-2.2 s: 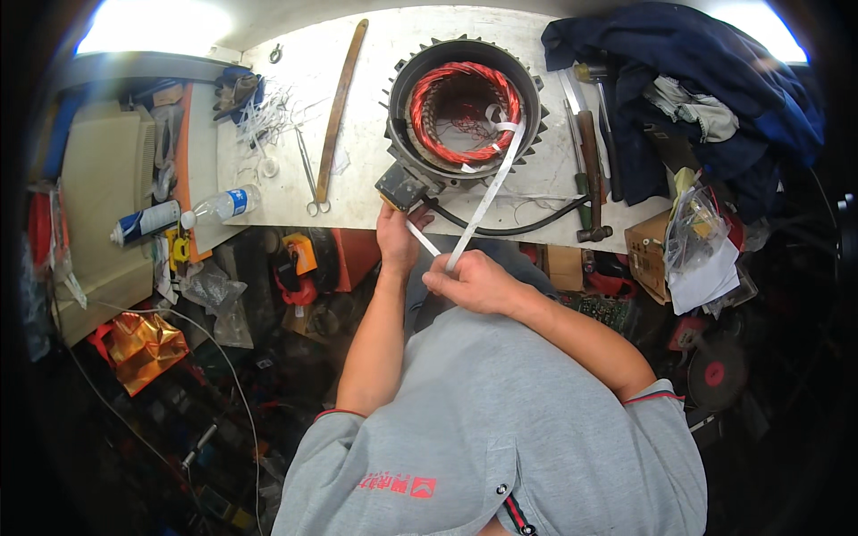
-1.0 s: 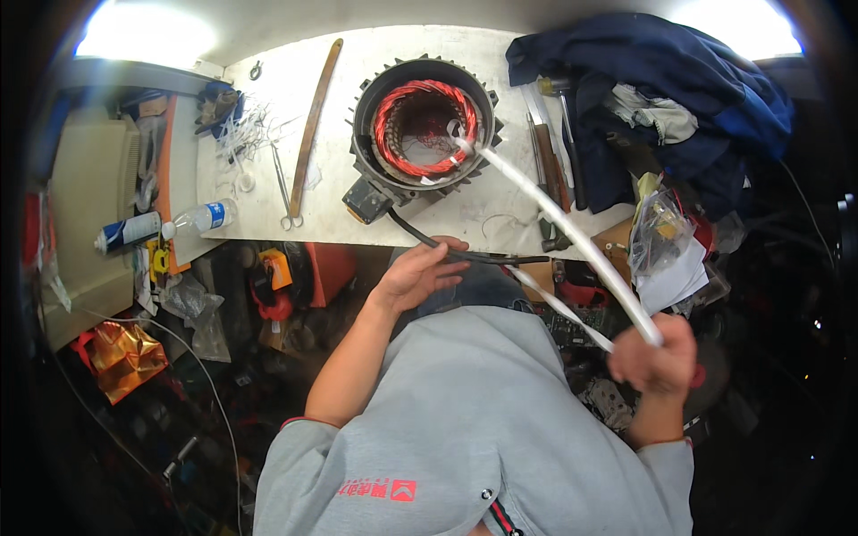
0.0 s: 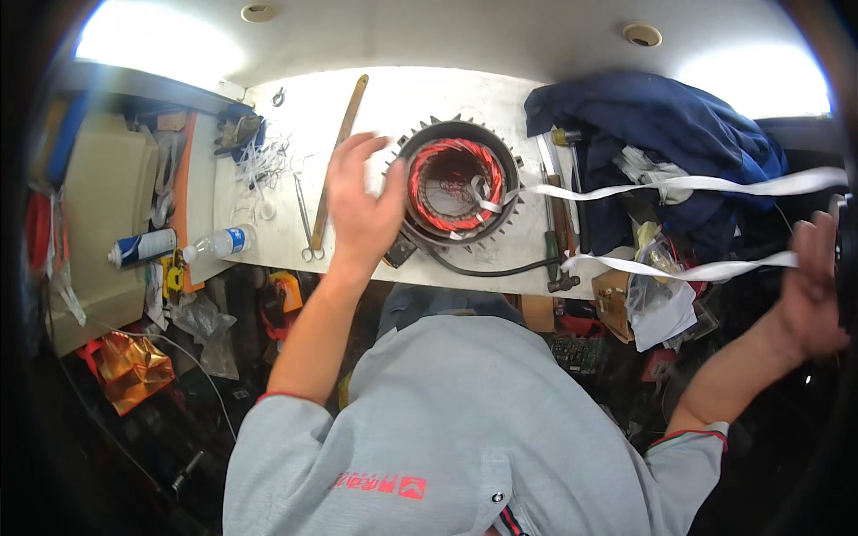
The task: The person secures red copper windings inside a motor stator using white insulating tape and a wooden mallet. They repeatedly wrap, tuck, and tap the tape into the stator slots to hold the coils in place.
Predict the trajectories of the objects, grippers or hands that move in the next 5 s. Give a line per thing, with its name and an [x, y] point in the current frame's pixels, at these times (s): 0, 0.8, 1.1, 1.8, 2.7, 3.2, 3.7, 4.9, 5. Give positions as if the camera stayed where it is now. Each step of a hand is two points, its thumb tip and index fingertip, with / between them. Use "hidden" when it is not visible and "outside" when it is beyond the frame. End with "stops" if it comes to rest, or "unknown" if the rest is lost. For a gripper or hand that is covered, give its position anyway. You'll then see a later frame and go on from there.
motor stator with red copper windings: [453, 184] [421, 192] [393, 188] stops
long white insulating tape: [570, 246] [468, 188] [465, 214] [549, 226] [413, 225] [419, 218] [417, 235] [416, 249] [414, 246]
left hand: [415, 178]/[396, 151] [377, 193]/[368, 145] [354, 173]/[357, 147] [382, 194]/[386, 191] [376, 231]/[379, 217] [406, 212]/[406, 209] [405, 227]/[405, 226] [410, 232]/[411, 226] [401, 238]/[408, 228]

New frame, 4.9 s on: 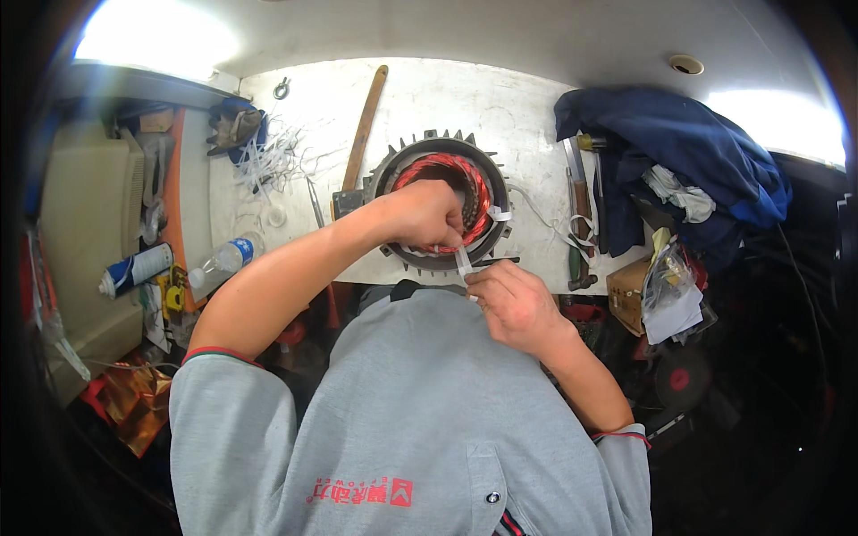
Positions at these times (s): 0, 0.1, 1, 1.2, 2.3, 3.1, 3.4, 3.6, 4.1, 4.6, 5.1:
long white insulating tape: [464, 263] [463, 261] [461, 251] [460, 257] [459, 251] [461, 276] [458, 275] [456, 273] [490, 211] [492, 212] [514, 201]
left hand: [454, 244]/[453, 236] [445, 250]/[450, 239] [431, 283]/[453, 258] [434, 284]/[452, 263] [454, 306]/[471, 293] [445, 259]/[445, 254] [452, 250]/[443, 245] [454, 250]/[445, 243] [449, 245]/[441, 237] stops
right hand: [485, 298]/[477, 289] [483, 295]/[474, 281] [463, 268]/[468, 257] [458, 269]/[469, 261] [464, 266]/[471, 272] [469, 281]/[470, 299] [467, 282]/[469, 298] [464, 279]/[466, 294] [526, 218]/[518, 195] [514, 217]/[513, 209] [538, 179]/[538, 199]

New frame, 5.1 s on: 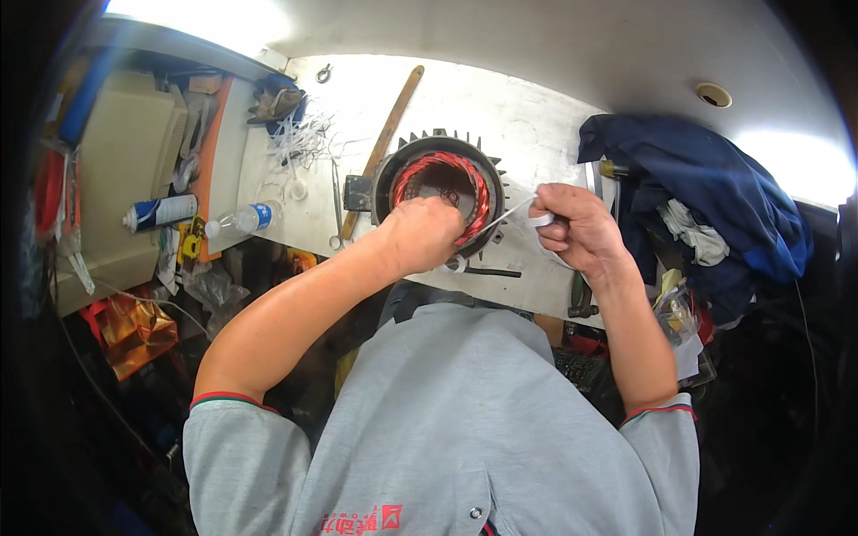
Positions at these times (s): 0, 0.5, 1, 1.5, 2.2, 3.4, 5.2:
long white insulating tape: [516, 210] [570, 183] [512, 247] [492, 237] [494, 235] [431, 309] [419, 350]
left hand: [449, 243]/[439, 238] [447, 242]/[438, 239] [453, 252]/[446, 247] [451, 257]/[446, 254] [439, 240]/[436, 231] [434, 266]/[454, 246] [177, 265]/[179, 254]
right hand: [539, 191]/[536, 211] [701, 132]/[694, 134] [571, 249]/[580, 246] [495, 183]/[509, 205] [532, 200]/[536, 199] [426, 371]/[444, 374] [665, 387]/[667, 385]

